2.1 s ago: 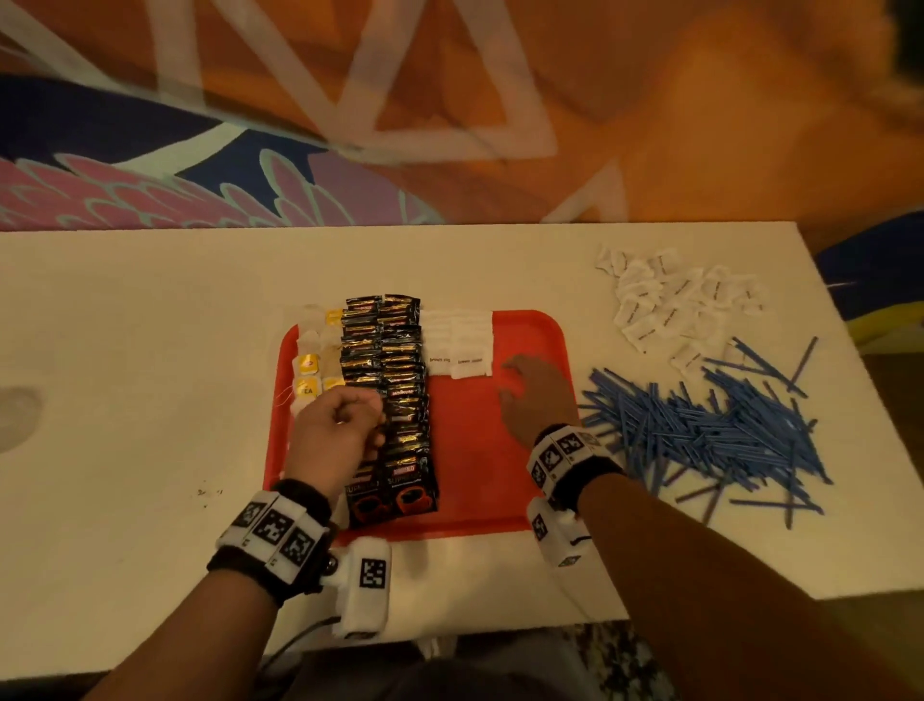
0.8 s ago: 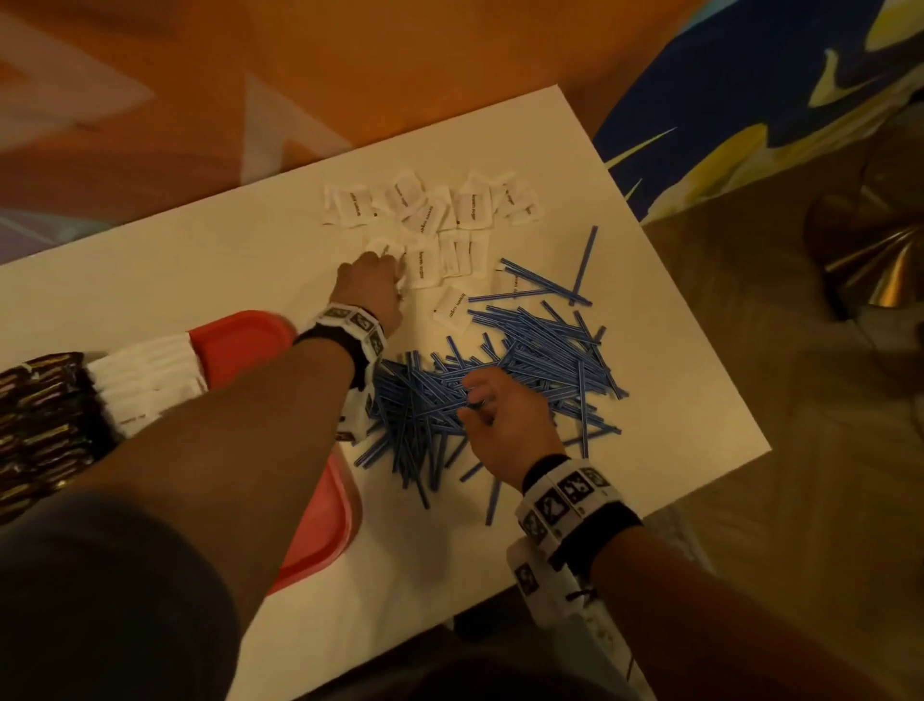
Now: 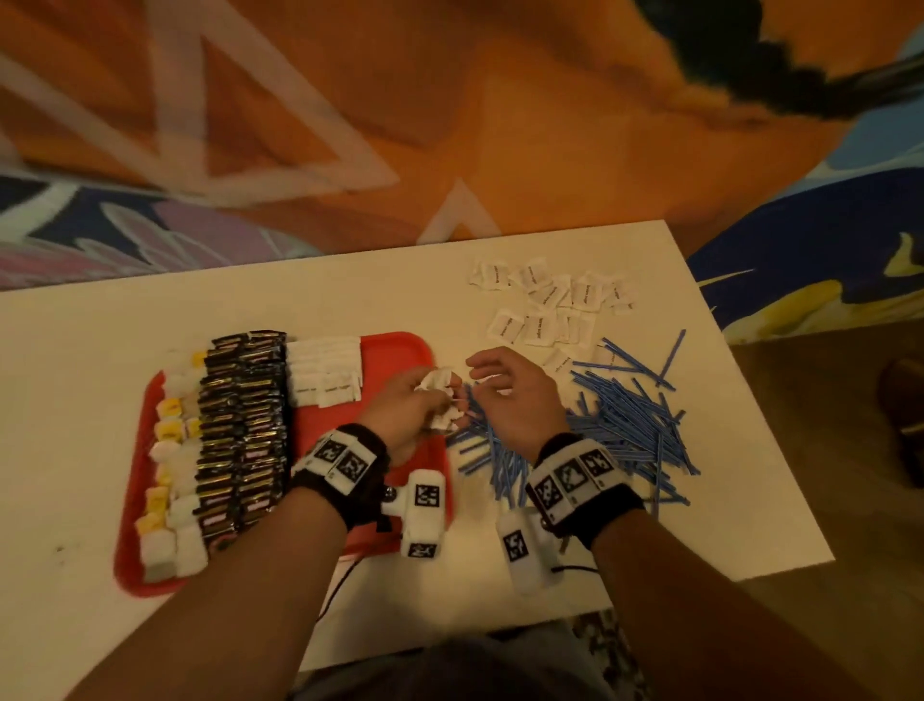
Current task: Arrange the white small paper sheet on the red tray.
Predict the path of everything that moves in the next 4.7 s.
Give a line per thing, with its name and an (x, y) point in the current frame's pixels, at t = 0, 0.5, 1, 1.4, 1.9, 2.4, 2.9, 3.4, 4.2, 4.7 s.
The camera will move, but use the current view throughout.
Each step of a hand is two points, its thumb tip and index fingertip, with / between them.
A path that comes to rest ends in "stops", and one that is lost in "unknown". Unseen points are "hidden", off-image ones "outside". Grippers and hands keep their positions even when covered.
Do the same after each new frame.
bunch of white paper packets: (442, 396) (272, 443) (154, 453) (157, 449) (218, 472) (186, 438) (105, 484) (94, 488) (198, 482) (255, 466)
white paper packet: hidden hidden (210, 463) (230, 444) (264, 415) (263, 426) (312, 407) (305, 401) hidden hidden
left hand: (442, 413)/(459, 391) (300, 423)/(288, 426) (212, 440)/(208, 426) (215, 414)/(220, 417) (251, 398)/(246, 394) (227, 397)/(236, 401) (155, 447)/(171, 447) (147, 454)/(164, 452) (180, 402)/(248, 440) (257, 395)/(307, 426)
right hand: (478, 388)/(463, 370) (311, 416)/(312, 412) (238, 447)/(221, 447) (234, 437)/(242, 428) (282, 394)/(284, 393) (288, 419)/(303, 416) (323, 397)/(337, 392) (319, 394)/(329, 394) (239, 436)/(236, 436) (305, 419)/(306, 420)

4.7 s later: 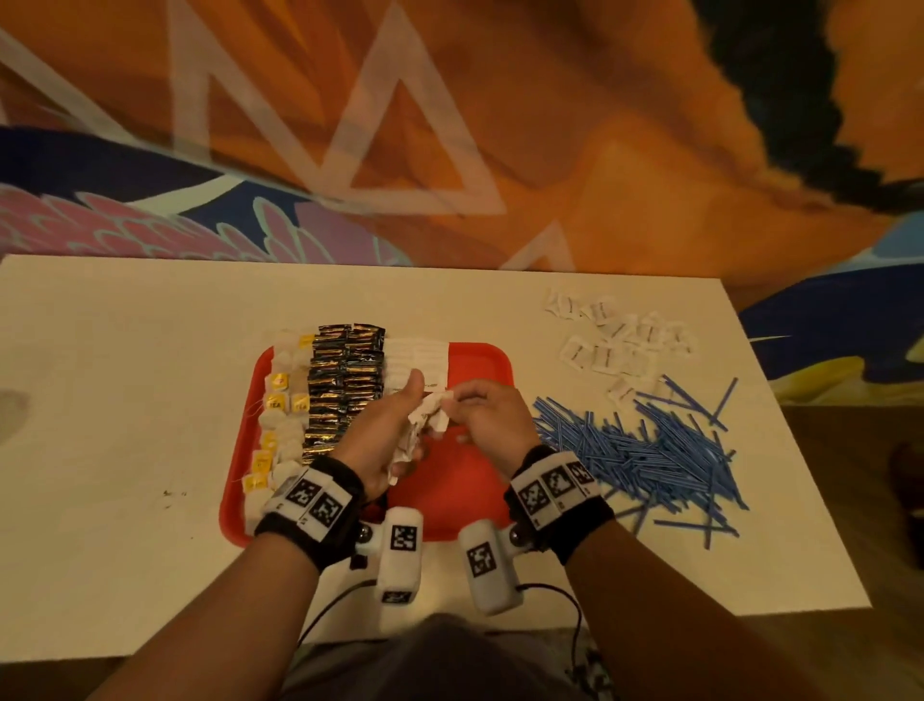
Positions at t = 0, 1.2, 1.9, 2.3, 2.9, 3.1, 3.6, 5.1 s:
bunch of white paper packets: (416, 429) (368, 410) (311, 426) (287, 431) (277, 447) (284, 446) (390, 432) hidden
white paper packet: (437, 409) (425, 408) (431, 398) (426, 396) (426, 393) (426, 391) hidden hidden
left hand: (420, 371)/(442, 406) (399, 382)/(403, 396) (335, 398)/(344, 411) (311, 403)/(319, 413) (302, 419)/(310, 431) (303, 413)/(322, 434) (372, 358)/(421, 412) (422, 381)/(424, 391)
right hand: (440, 400)/(445, 400) (430, 412)/(438, 409) (440, 391)/(449, 390) (437, 388)/(451, 390) (419, 398)/(416, 385) (420, 393)/(418, 375) (388, 410)/(392, 410) (437, 386)/(438, 389)

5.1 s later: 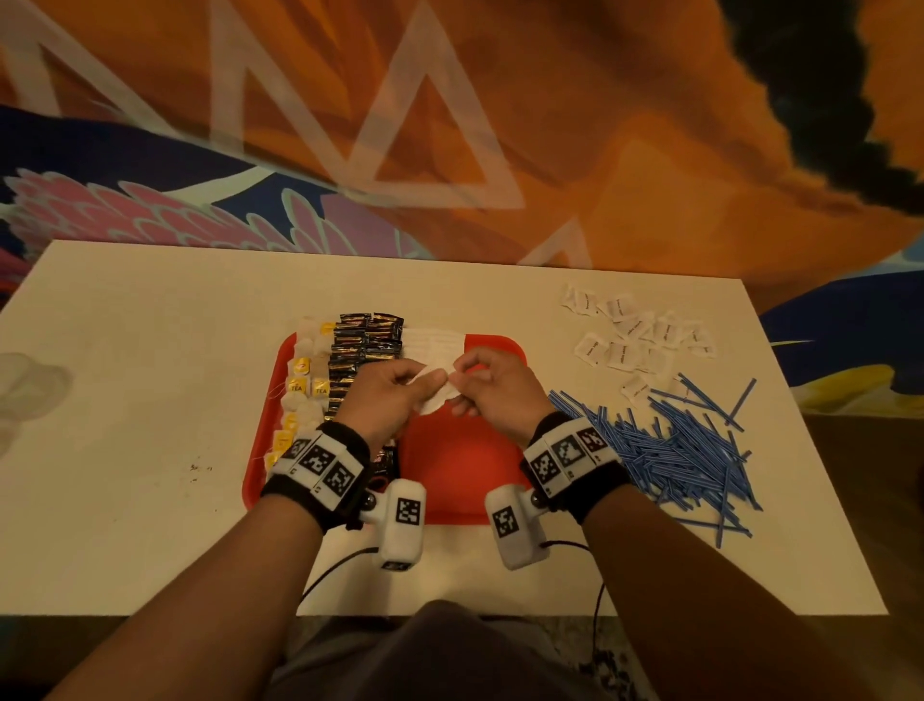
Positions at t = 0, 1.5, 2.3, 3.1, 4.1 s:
white paper packet: (437, 389) (424, 393) (420, 389) stops
left hand: (439, 365)/(441, 375) (398, 368)/(410, 384) (315, 389)/(330, 394) (331, 361)/(376, 388) (453, 377)/(449, 371)
right hand: (453, 370)/(454, 373) (428, 400)/(431, 406) (427, 388)/(440, 391) (411, 375)/(409, 370) (454, 397)/(457, 375)

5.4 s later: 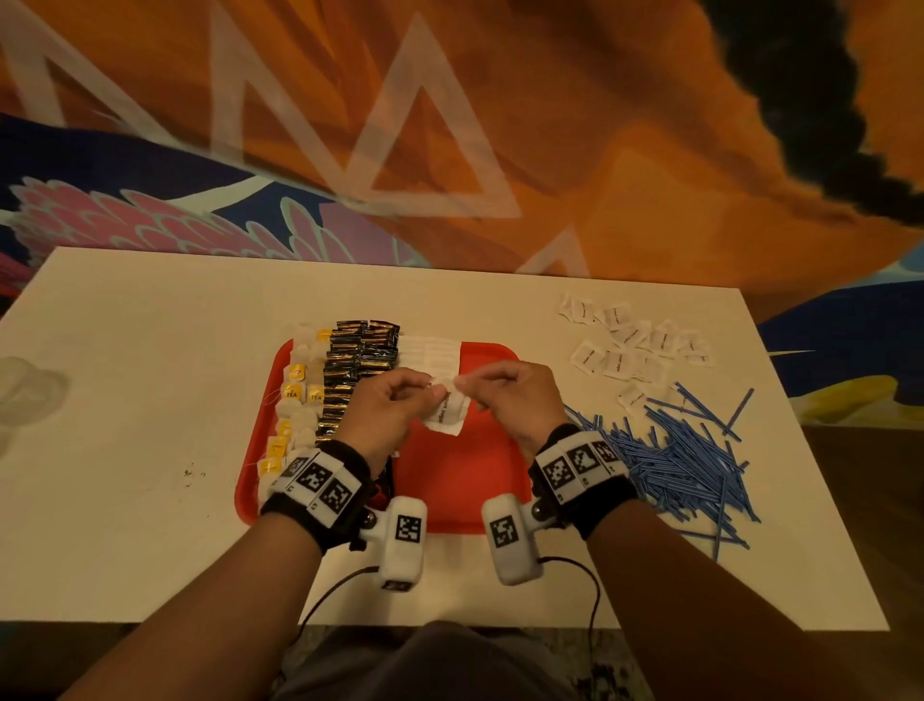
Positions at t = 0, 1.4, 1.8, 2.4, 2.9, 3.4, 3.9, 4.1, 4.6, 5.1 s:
white paper packet: (448, 409) (452, 402) (437, 401) (436, 400) (435, 394) hidden hidden hidden hidden hidden
white paper packet: hidden hidden hidden hidden hidden (391, 408) (430, 404) (420, 395) (429, 422) (430, 404)
left hand: (438, 388)/(434, 388) (363, 383)/(369, 387) (324, 392)/(334, 395) (316, 399)/(325, 404) (317, 404)/(328, 410) (371, 361)/(401, 376) (417, 393)/(423, 388) (403, 384)/(408, 381) (429, 404)/(434, 399) (417, 397)/(426, 386)
right hand: (456, 379)/(466, 381) (456, 406)/(462, 406) (441, 401)/(453, 405) (429, 407)/(431, 398) (430, 403)/(428, 377) (385, 416)/(395, 400) (436, 399)/(446, 395) (437, 392)/(448, 388) (437, 391)/(439, 392) (428, 392)/(441, 390)

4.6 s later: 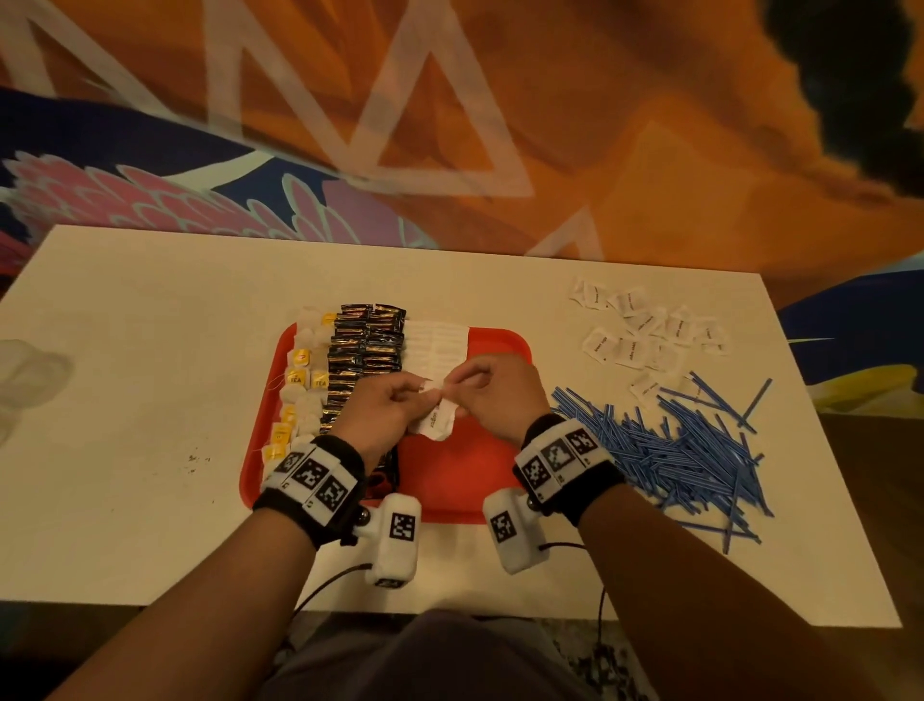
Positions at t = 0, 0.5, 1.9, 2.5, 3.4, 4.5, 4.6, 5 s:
white paper packet: (436, 413) (438, 395) (423, 395) (420, 391) hidden (420, 391) stops
bunch of white paper packets: hidden hidden hidden hidden (640, 354) (614, 379) (606, 387) (563, 412)
left hand: (437, 395)/(441, 390) (424, 387)/(434, 375) (290, 410)/(311, 419) (299, 421)/(314, 424) (633, 375)/(641, 354) (602, 376)/(628, 368) (595, 386)/(622, 381) (545, 361)/(562, 394)
right hand: (444, 381)/(447, 382) (435, 382)/(449, 380) (428, 391)/(440, 392) (423, 402)/(423, 379) (648, 441)/(648, 434) (651, 413)/(657, 406) (638, 408)/(645, 397) (553, 446)/(549, 421)

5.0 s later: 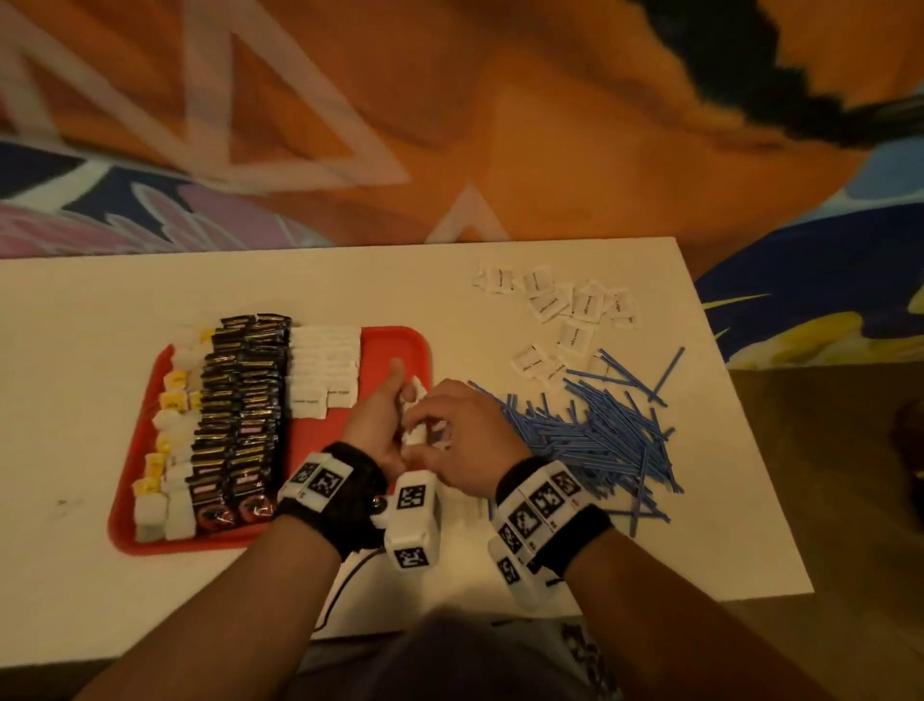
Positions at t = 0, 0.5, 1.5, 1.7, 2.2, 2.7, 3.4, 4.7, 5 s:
bunch of white paper packets: (414, 416) (217, 465) (120, 481) (156, 468) (192, 455) (200, 436) (201, 437) (166, 463) (198, 461)
white paper packet: hidden hidden (174, 473) (213, 467) (258, 459) (257, 439) (294, 431) (330, 402) (319, 407)
left hand: (398, 362)/(410, 397) (208, 399)/(213, 440) (162, 449)/(160, 460) (203, 445)/(201, 455) (245, 446)/(245, 443) (247, 429)/(248, 427) (238, 418)/(239, 429) (192, 434)/(202, 447) (183, 405)/(228, 437)
right hand: (401, 455)/(397, 428) (235, 478)/(219, 476) (185, 456)/(186, 449) (219, 432)/(212, 425) (249, 432)/(250, 425) (267, 419)/(259, 423) (304, 430)/(311, 425) (322, 406)/(324, 383) (275, 405)/(279, 396)

